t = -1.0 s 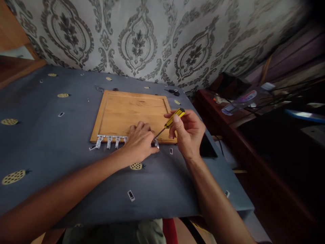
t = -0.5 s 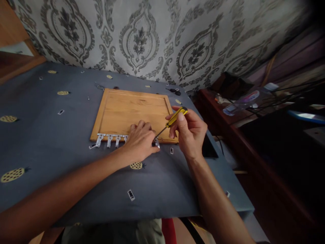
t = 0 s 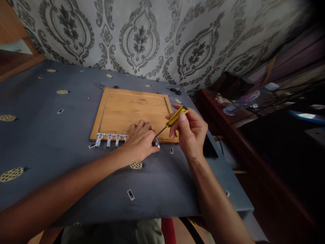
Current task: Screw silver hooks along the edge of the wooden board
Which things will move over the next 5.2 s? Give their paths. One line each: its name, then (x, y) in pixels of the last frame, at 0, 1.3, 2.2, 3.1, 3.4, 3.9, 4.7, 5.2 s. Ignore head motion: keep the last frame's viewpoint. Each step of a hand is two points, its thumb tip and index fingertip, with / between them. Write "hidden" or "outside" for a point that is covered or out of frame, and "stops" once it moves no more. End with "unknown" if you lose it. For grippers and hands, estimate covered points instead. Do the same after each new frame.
right hand: (179, 113)/(173, 108) (174, 116)/(174, 114) (172, 116)/(171, 112) (168, 118)/(173, 121) (170, 118)/(169, 112) (169, 119)/(169, 114) (166, 120)/(171, 122) (168, 120)/(169, 120)

